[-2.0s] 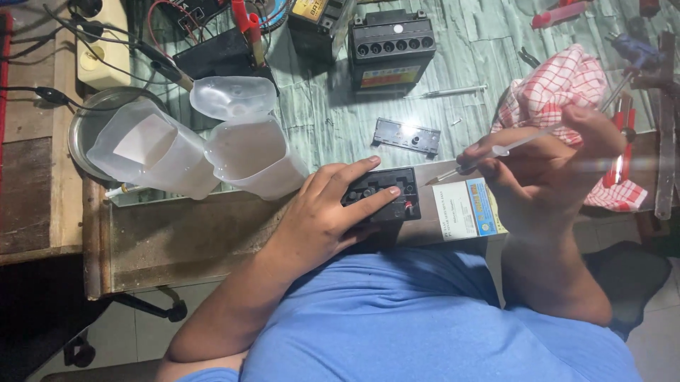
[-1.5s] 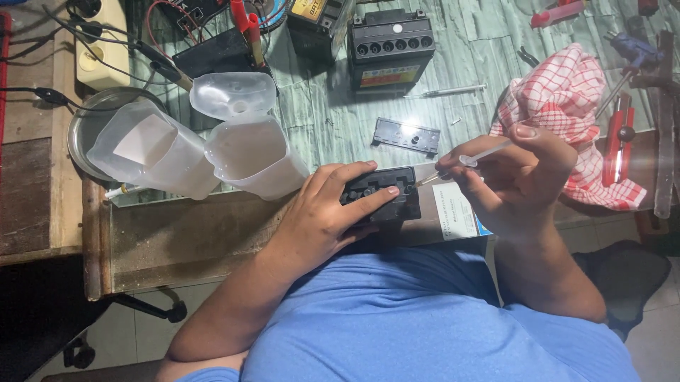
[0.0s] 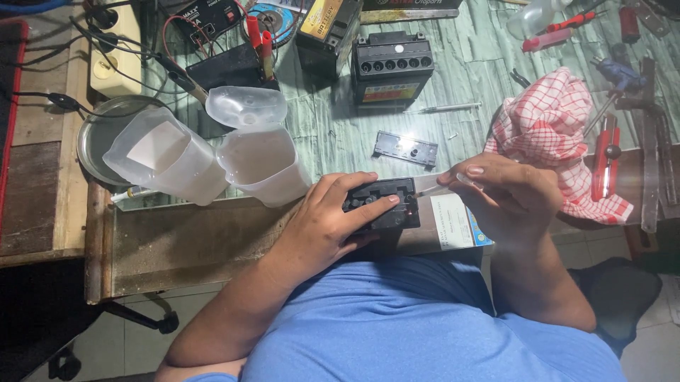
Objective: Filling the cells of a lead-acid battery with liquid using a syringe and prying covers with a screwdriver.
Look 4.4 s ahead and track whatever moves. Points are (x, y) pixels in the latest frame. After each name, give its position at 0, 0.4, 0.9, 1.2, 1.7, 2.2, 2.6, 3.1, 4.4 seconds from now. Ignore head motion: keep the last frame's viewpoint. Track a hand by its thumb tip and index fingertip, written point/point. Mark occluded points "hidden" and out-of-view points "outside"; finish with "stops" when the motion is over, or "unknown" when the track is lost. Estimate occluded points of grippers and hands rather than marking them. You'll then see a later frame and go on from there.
clear plastic syringe: (452, 184) (453, 185) (454, 183) (478, 180) (372, 151) (277, 75) (262, 80) (261, 90) (260, 91)
left hand: (376, 234)/(392, 199) (372, 236)/(389, 197) (366, 245)/(382, 196) (366, 245)/(372, 211) (300, 341)/(247, 296) (280, 114)/(191, 87) (275, 102)/(231, 44) (280, 120)/(248, 38) (264, 126)/(249, 36)
right hand: (448, 188)/(470, 174) (460, 185)/(485, 172) (458, 179)/(487, 167) (484, 167)/(523, 158) (367, 154)/(390, 104) (267, 80)/(282, 30) (265, 81)/(273, 41) (256, 82)/(270, 62) (267, 65)/(261, 46)

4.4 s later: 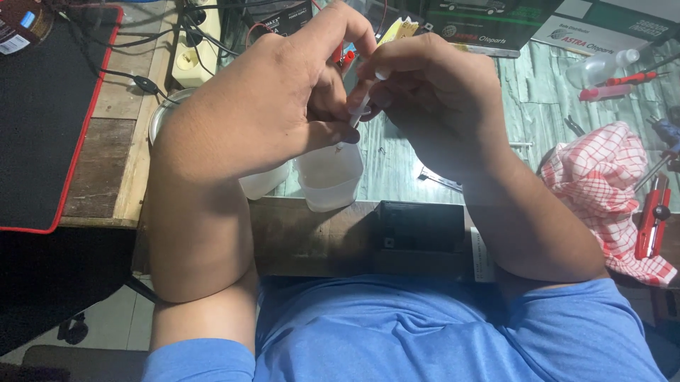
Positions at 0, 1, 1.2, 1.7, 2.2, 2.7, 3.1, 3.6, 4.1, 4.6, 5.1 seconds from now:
clear plastic syringe: (359, 111) (360, 115) (360, 112) (356, 115) (355, 117) (363, 109) (444, 98) (565, 157) (538, 199) (538, 205) (523, 214)
left hand: (353, 141)/(366, 64) (351, 139)/(370, 70) (351, 142)/(370, 65) (350, 149)/(368, 63) (313, 114)/(339, 64) (353, 222)/(324, 198) (395, 320)/(385, 321) (423, 239)/(405, 240) (430, 255)/(452, 224) stops
right hand: (369, 89)/(372, 73) (375, 76)/(382, 68) (365, 94)/(379, 68) (345, 133)/(364, 54) (345, 135)/(373, 45) (351, 126)/(392, 44) (441, 94)/(583, 1) (583, 150)/(668, 113) (531, 199)/(609, 161) (531, 208)/(600, 184) (531, 216)/(585, 194)

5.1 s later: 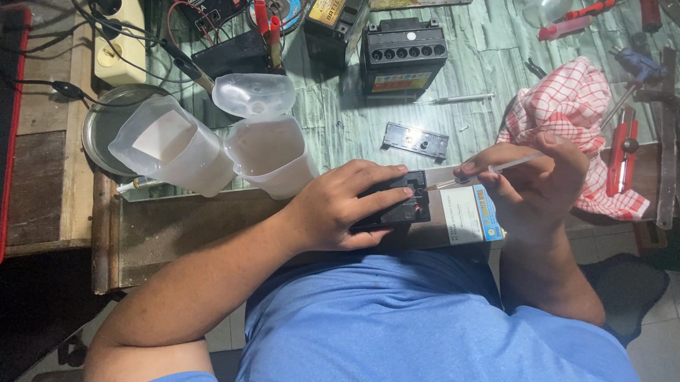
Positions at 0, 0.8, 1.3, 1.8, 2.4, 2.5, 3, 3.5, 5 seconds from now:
clear plastic syringe: (478, 174) (471, 177) (468, 176) (528, 137) (333, 48) (295, 50) (288, 69) (283, 86) (286, 93)
left hand: (395, 228)/(407, 191) (394, 229)/(407, 191) (395, 231)/(407, 194) (392, 234)/(387, 207) (251, 120)/(213, 29) (237, 90)/outside (260, 105)/outside (277, 117)/outside (283, 123)/(301, 27)
right hand: (487, 174)/(535, 143) (484, 174)/(506, 147) (504, 179)/(495, 154) (566, 116)/(603, 89) (341, 35)/outside (312, 21)/outside (294, 68)/(278, 18) (281, 68)/(281, 48) (289, 70)/(286, 42)

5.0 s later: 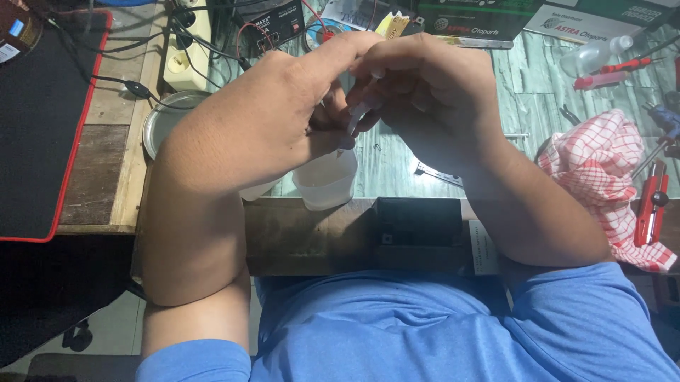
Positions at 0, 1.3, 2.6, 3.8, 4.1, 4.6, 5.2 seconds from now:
clear plastic syringe: (357, 115) (359, 115) (372, 92) (535, 203) (524, 208) (516, 212) (508, 214)
left hand: (348, 140)/(381, 60) (339, 140)/(392, 54) (309, 207)/(315, 144) (416, 259)/(443, 218) (422, 255)/(443, 216) (421, 256)/(443, 217) (417, 260)/(442, 218)
right hand: (361, 94)/(369, 72) (369, 104)/(385, 63) (364, 104)/outside (533, 199)/(609, 197) (526, 206)/(592, 202) (524, 211)/(584, 202) (517, 216)/(539, 208)

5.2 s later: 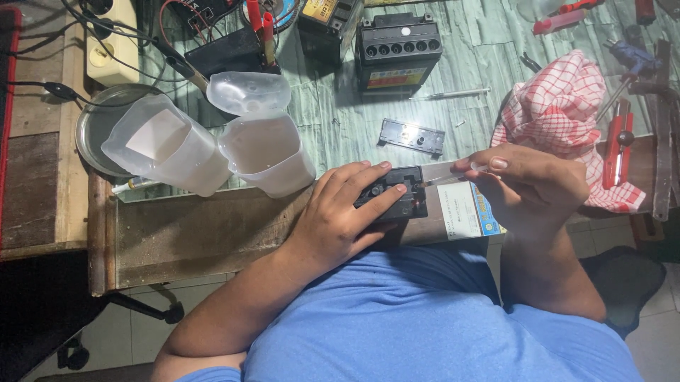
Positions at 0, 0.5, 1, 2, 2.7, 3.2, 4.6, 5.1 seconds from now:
clear plastic syringe: (462, 174) (462, 175) (484, 148) (250, 66) (254, 79) (260, 80) (252, 80) (251, 80)
left hand: (384, 234)/(399, 187) (382, 236)/(398, 188) (373, 296)/(353, 277) (274, 79)/(221, 12) (282, 104)/(235, 25) (284, 112)/(241, 33) (269, 108)/(225, 15) (266, 110)/(222, 12)
right hand: (472, 175)/(490, 164) (476, 168)/(501, 161) (499, 136)/(542, 129) (245, 48)/(253, 16) (248, 72)/(260, 13) (247, 25)/(278, 9) (244, 103)/(225, 16) (243, 101)/(221, 16)

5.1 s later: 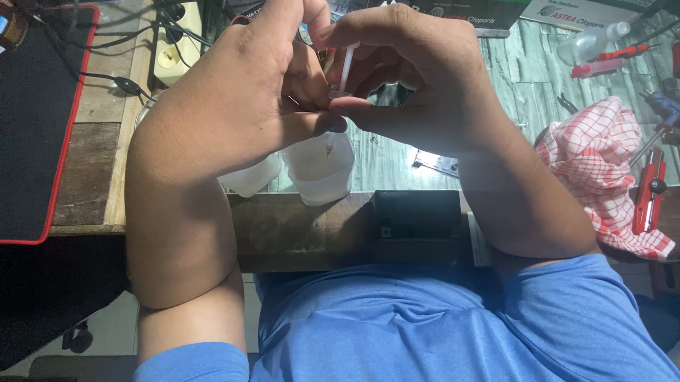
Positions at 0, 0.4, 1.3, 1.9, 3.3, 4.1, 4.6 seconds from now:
clear plastic syringe: (338, 100) (335, 101) (472, 67) (547, 178) (511, 197) (503, 201) (565, 198)
left hand: (340, 125)/(328, 41) (333, 124)/(322, 42) (420, 281)/(409, 270) (416, 251)/(444, 208) (416, 252)/(444, 207) (411, 256)/(444, 207) (428, 259)/(442, 230)
right hand: (326, 117)/(331, 45) (323, 107)/(324, 38) (477, 54)/(535, 6) (548, 178)/(619, 136) (511, 198)/(551, 174) (498, 203)/(517, 191) (588, 195)/(622, 195)

